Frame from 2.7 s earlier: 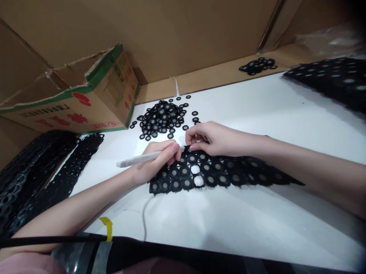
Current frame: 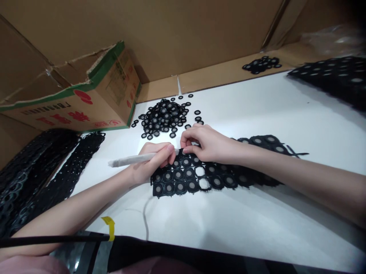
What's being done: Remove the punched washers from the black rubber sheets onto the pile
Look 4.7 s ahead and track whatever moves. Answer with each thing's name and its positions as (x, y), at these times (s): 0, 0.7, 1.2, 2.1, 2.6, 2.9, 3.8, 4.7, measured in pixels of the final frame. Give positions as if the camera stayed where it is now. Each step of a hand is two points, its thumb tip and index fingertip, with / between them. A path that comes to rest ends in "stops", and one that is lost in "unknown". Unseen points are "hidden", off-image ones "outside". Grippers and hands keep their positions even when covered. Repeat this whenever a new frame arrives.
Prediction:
white pen-shaped craft knife: (143, 158) (141, 169) (142, 171) (139, 183) (141, 183) (141, 184) (140, 197) (142, 175)
black rubber sheet of punched washers: (217, 170) (219, 172) (218, 173) (218, 174) (219, 174) (219, 175) (224, 180) (224, 176)
left hand: (173, 145)/(170, 166) (173, 157)/(171, 180) (174, 157)/(170, 179) (174, 170)/(171, 194) (179, 172)/(170, 195) (176, 168)/(171, 189) (179, 188)/(171, 212) (179, 180)/(162, 208)
right hand: (185, 149)/(186, 152) (186, 162)/(186, 157) (189, 162)/(187, 158) (188, 176)/(178, 153) (189, 176)/(175, 151) (191, 188)/(185, 162) (199, 196)/(183, 169) (187, 173)/(184, 158)

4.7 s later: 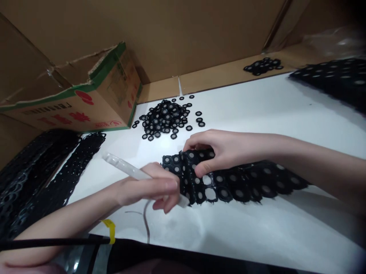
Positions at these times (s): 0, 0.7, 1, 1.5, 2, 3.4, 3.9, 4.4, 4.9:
white pen-shaped craft knife: (143, 177) (138, 163) (143, 167) (134, 179) (137, 176) (141, 174) (137, 178) (138, 181) (140, 178)
left hand: (181, 183)/(163, 211) (169, 150)/(165, 171) (173, 153)/(166, 175) (169, 164)/(166, 186) (171, 162)/(167, 185) (174, 163)/(168, 186) (170, 163)/(168, 186) (174, 168)/(168, 191) (174, 166)/(169, 190)
right hand: (189, 175)/(185, 159) (186, 160)/(188, 159) (186, 159)/(189, 159) (183, 170)/(186, 161) (184, 169)/(188, 162) (185, 171)/(187, 167) (184, 176)/(176, 151) (185, 176)/(178, 154) (188, 175)/(187, 163)

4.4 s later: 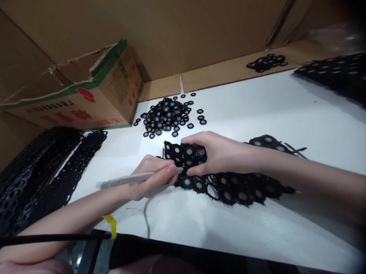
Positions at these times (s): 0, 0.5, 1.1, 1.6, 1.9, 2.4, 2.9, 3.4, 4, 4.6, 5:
white pen-shaped craft knife: (140, 177) (141, 175) (141, 184) (136, 180) (140, 181) (134, 174) (141, 163) (147, 158) (150, 161) (144, 165) (147, 166)
black rubber sheet of punched washers: (224, 177) (224, 179) (225, 181) (226, 183) (225, 183) (233, 182) (234, 176) (230, 177) stops
left hand: (175, 164)/(169, 188) (175, 163)/(170, 187) (173, 170)/(173, 187) (173, 171)/(167, 193) (176, 174)/(168, 196) (171, 166)/(166, 191) (173, 158)/(169, 184) (176, 146)/(173, 166) (180, 151)/(173, 170) (175, 154)/(172, 174) (178, 156)/(170, 176)
right hand: (186, 173)/(179, 151) (189, 172)/(188, 161) (188, 183)/(196, 169) (189, 183)/(198, 171) (190, 183)/(198, 170) (200, 189)/(206, 174) (184, 155)/(188, 149) (186, 155)/(191, 154) (188, 156)/(193, 156) (186, 163)/(203, 150) (186, 165)/(199, 156)

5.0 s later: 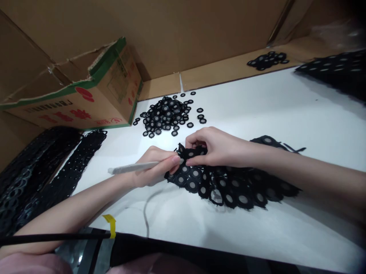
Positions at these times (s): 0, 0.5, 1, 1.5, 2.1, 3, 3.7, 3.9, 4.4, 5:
white pen-shaped craft knife: (146, 166) (143, 168) (141, 164) (141, 167) (134, 167) (136, 164) (131, 145) (140, 151) (148, 155) (147, 154)
left hand: (177, 156)/(169, 176) (174, 156)/(171, 175) (175, 155)/(160, 176) (175, 158)/(164, 178) (170, 158)/(159, 179) (173, 158)/(157, 176) (159, 136)/(155, 157) (168, 139)/(165, 156) (173, 142)/(168, 159) (172, 143)/(168, 159)
right hand: (186, 164)/(199, 156) (185, 169)/(198, 156) (185, 168)/(196, 156) (183, 173)/(196, 161) (185, 170)/(199, 162) (185, 170)/(197, 162) (180, 145)/(185, 147) stops

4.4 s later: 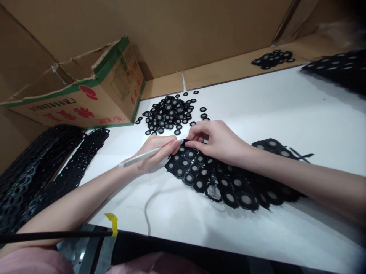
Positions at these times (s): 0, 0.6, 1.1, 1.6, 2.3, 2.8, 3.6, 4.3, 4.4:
white pen-shaped craft knife: (150, 154) (149, 153) (142, 153) (143, 153) (144, 155) (138, 154) (141, 154) (137, 153) (136, 151)
left hand: (176, 141)/(170, 157) (175, 142)/(171, 158) (171, 144)/(164, 162) (172, 144)/(165, 163) (171, 144)/(166, 162) (169, 146)/(158, 164) (171, 144)/(164, 163) (169, 146)/(156, 165) (169, 147)/(154, 164)
right hand: (187, 143)/(190, 146) (185, 145)/(189, 145) (182, 150)/(188, 150) (183, 151)/(188, 150) (178, 155)/(186, 150) (179, 154)/(182, 151) (175, 161)/(184, 153) (179, 158)/(182, 155) (179, 158)/(183, 156)

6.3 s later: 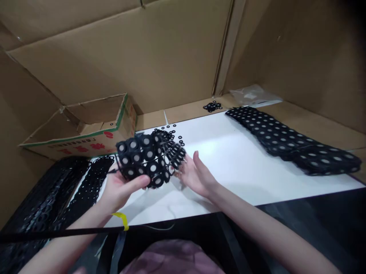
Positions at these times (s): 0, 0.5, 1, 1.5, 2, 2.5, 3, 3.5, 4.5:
black rubber sheet of punched washers: (153, 156) (159, 170) (160, 169) (159, 171) (160, 172) (160, 175) (157, 172) (159, 176) (159, 175)
left hand: (150, 177)/(142, 170) (132, 191)/(132, 196) (162, 142)/(164, 136) (163, 146)/(164, 140) (134, 205)/(141, 213) (121, 195)/(122, 212) (144, 149)/(150, 146) (161, 146)/(162, 148) (161, 146)/(162, 148)
right hand: (192, 150)/(177, 156) (164, 145)/(165, 144) (160, 143)/(160, 140) (160, 147)/(159, 144) (158, 150)/(159, 150) (159, 150)/(160, 151) (158, 149)/(159, 150) (158, 151)/(159, 151) (161, 152)/(165, 151)

